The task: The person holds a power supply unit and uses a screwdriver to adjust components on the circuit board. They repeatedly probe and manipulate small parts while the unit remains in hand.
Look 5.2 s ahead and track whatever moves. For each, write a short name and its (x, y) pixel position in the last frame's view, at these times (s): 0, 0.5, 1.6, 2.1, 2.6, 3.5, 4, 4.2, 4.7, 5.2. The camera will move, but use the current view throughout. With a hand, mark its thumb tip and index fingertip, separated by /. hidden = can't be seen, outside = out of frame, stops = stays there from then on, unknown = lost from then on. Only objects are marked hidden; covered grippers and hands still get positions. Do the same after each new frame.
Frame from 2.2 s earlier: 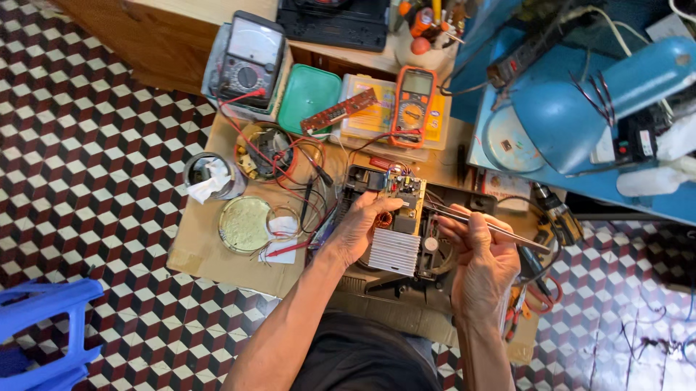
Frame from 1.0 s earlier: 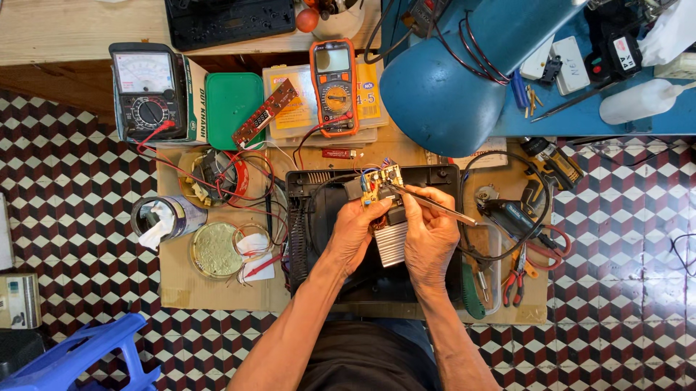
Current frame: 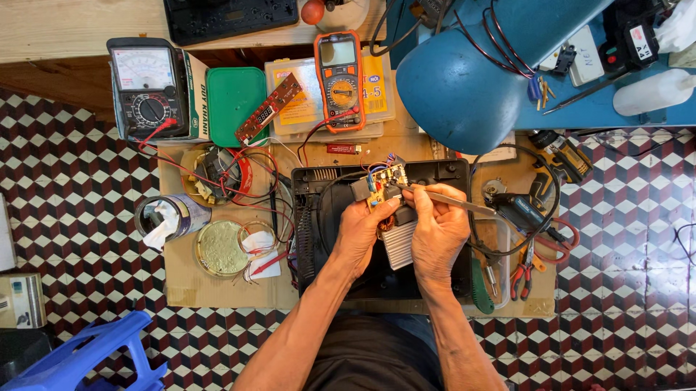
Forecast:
circuit board with finned silver heatsink: (395, 215) (395, 218) (390, 217) (391, 219) (390, 215) (397, 222) (397, 225) (400, 225) stops
long metal tweezers: (447, 200) (442, 202) (433, 213) (428, 210) (431, 217) (448, 207) (451, 211) (455, 212) (458, 213) (523, 220)
left hand: (393, 203)/(399, 196) (393, 205)/(401, 200) (393, 204)/(400, 199) (391, 204)/(400, 199) (391, 202)/(400, 200) (395, 205)/(403, 203) (396, 204)/(404, 203) (400, 205)/(406, 206) (405, 210)/(410, 209) (404, 208)/(408, 212)
right hand: (420, 191)/(428, 186) (416, 195)/(423, 191) (404, 202)/(411, 193) (402, 200)/(409, 195) (402, 203)/(411, 195) (417, 198)/(421, 196) (420, 205)/(426, 201) (423, 206)/(429, 202) (436, 206)/(444, 201) (496, 202)/(506, 199)

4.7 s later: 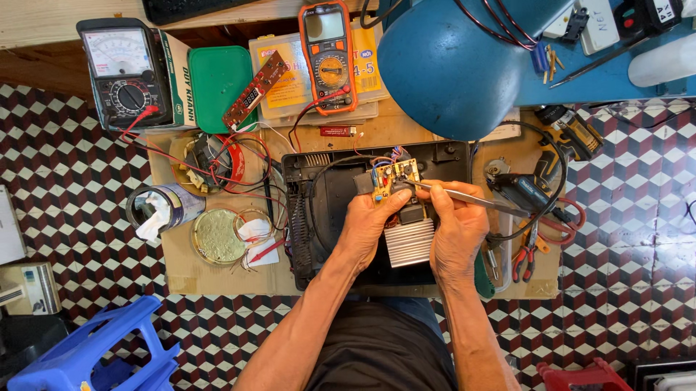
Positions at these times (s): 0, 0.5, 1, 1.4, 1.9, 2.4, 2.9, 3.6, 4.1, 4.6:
long metal tweezers: (462, 197) (536, 201) (489, 203) (474, 205) (469, 190) (460, 187) (486, 202) (474, 201) stops
left hand: (404, 194)/(410, 193) (403, 192)/(408, 195) (404, 192)/(411, 190) (401, 197)/(407, 191) (403, 202)/(403, 198) (412, 202)/(415, 203) (410, 197)/(411, 195) (412, 200)/(405, 190) (411, 203)/(404, 196) (410, 209)/(406, 193)
right hand: (438, 189)/(447, 183) (506, 182)/(517, 178) (453, 193)/(463, 183) (437, 193)/(445, 184) (433, 186)/(440, 179) (421, 190)/(421, 185) (450, 194)/(458, 183) (440, 193)/(445, 185) stops

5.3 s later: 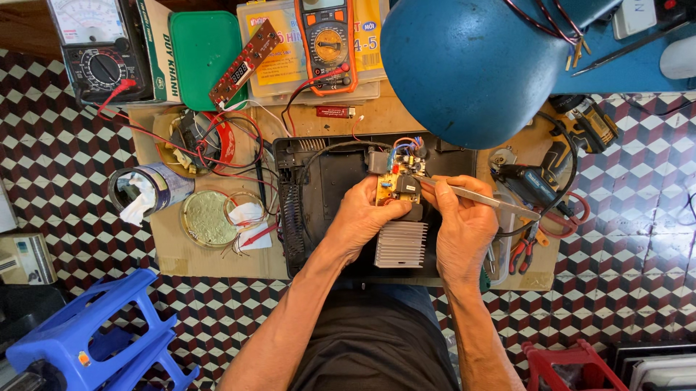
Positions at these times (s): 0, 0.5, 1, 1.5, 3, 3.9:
long metal tweezers: (477, 198) (478, 200) (477, 206) (477, 203) (455, 208) (457, 214)
left hand: (408, 205)/(407, 187) (400, 196)/(403, 184) (397, 194)/(405, 186) stops
right hand: (443, 186)/(448, 177) (445, 189)/(453, 178) (441, 195)/(450, 184) (442, 191)/(447, 182) (421, 196)/(429, 184) (421, 201)/(431, 191)

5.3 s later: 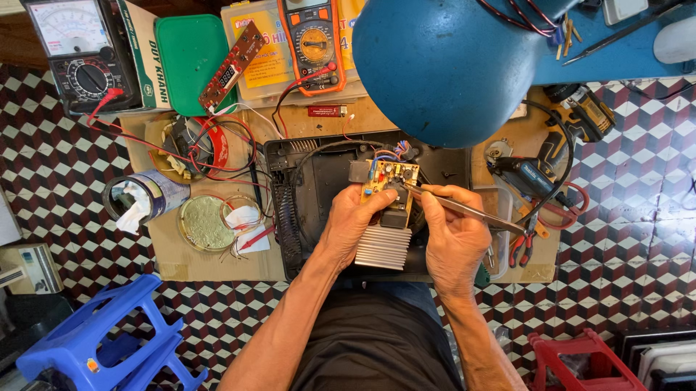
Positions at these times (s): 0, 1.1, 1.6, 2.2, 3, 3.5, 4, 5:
circuit board with finned silver heatsink: (387, 214) (386, 211) (387, 214) (385, 215) (393, 217) (394, 220) (404, 222) (399, 219)
long metal tweezers: (464, 210) (466, 201) (471, 201) (463, 201) (469, 203) (481, 210) (484, 205) (486, 202)
left hand: (391, 193)/(398, 191) (396, 197)/(398, 188) (397, 197)/(402, 194) (394, 199)/(400, 201) (397, 200)/(402, 198) (395, 206)/(404, 200) (378, 199)/(397, 194) (376, 194)/(389, 191)
right hand: (427, 199)/(436, 190) (434, 192)/(439, 183) (441, 192)/(440, 187) (436, 194)/(431, 189) (439, 196)/(437, 191) (445, 198)/(450, 190) (450, 193)/(450, 187) (452, 191)/(454, 185)

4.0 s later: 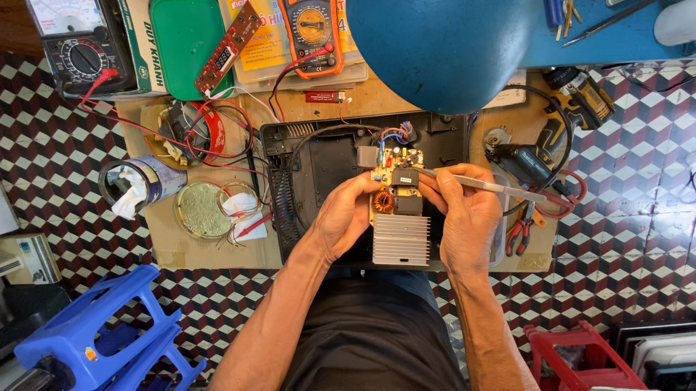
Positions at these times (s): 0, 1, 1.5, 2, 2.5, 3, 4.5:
circuit board with finned silver heatsink: (400, 204) (396, 202) (395, 200) (385, 197) (386, 198) (387, 200) (375, 210)
long metal tweezers: (481, 185) (483, 182) (476, 184) (494, 194) (428, 190) (414, 201) (514, 276)
left hand: (374, 182)/(394, 176) (373, 177)/(386, 174) (378, 176)/(390, 172) (371, 174)/(383, 171) (377, 180)/(386, 180) (378, 183)/(385, 191) (364, 191)/(390, 184)
right hand: (446, 172)/(447, 168) (448, 171)/(451, 166) (447, 173)/(450, 169) (487, 182)/(468, 186) (408, 193)/(417, 172) (410, 202)/(418, 179) (515, 267)/(508, 257)

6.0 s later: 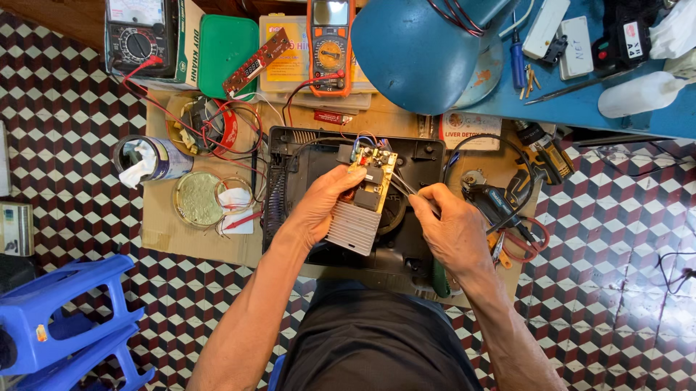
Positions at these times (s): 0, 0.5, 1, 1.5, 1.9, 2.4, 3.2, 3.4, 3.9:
circuit board with finned silver heatsink: (362, 199) (366, 197) (367, 199) (367, 200) (376, 207) (369, 205) (351, 192) (348, 202) (351, 211)
long metal tweezers: (415, 197) (419, 195) (417, 198) (420, 205) (412, 198) (417, 220) (424, 252) (506, 265) (463, 263)
left hand: (361, 170)/(367, 172) (365, 169)/(371, 171) (367, 170)/(372, 173) (368, 174)/(373, 176) (377, 184)/(380, 185) (372, 183)/(372, 183) (350, 169)/(349, 168) (356, 183)/(353, 174) (361, 181)/(354, 181)
right hand: (415, 201)/(421, 201) (415, 197)/(426, 197) (411, 200)/(423, 200) (409, 201)/(418, 200) (404, 198)/(407, 198) (404, 219)/(403, 201) (435, 271)/(439, 252) (495, 276)/(491, 285) (450, 265)/(466, 255)

